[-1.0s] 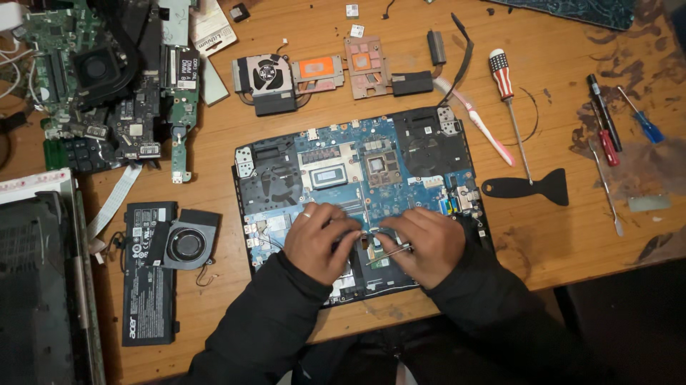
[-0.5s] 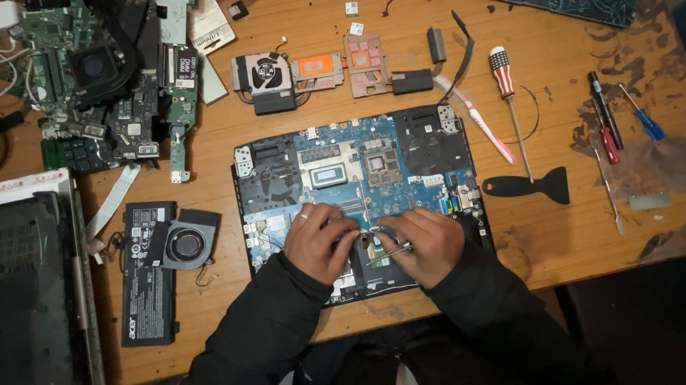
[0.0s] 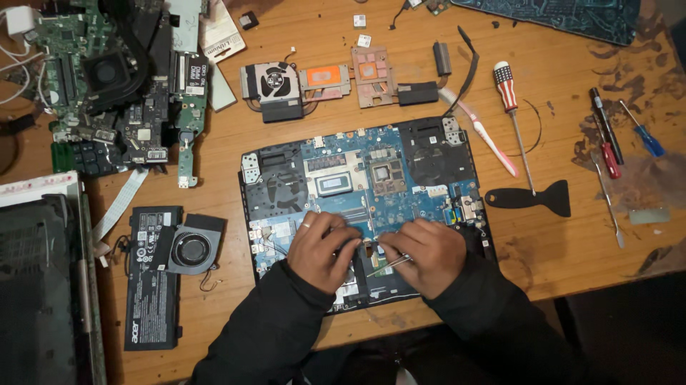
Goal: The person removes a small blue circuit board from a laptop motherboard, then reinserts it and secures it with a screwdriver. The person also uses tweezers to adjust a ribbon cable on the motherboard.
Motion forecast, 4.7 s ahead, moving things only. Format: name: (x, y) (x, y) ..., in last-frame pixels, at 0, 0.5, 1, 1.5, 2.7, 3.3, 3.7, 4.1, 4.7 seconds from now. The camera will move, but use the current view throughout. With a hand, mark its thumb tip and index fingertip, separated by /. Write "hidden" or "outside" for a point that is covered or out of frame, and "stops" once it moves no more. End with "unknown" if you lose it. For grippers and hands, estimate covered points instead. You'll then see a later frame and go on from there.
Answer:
metal tweezers: (390, 264) (384, 273) (379, 285) (440, 245) (393, 249) stops
left hand: (355, 241)/(355, 234) (364, 251)/(362, 241) (357, 245)/(364, 238) (362, 253)/(363, 246) (357, 248)/(361, 230) (358, 247)/(361, 230) (359, 244)/(362, 228) (358, 241)/(363, 234) (359, 243)/(365, 235)
right hand: (386, 248)/(384, 240) (394, 260)/(379, 239) (384, 262)/(366, 249) (447, 260)/(414, 256) (401, 251)/(402, 241) stops

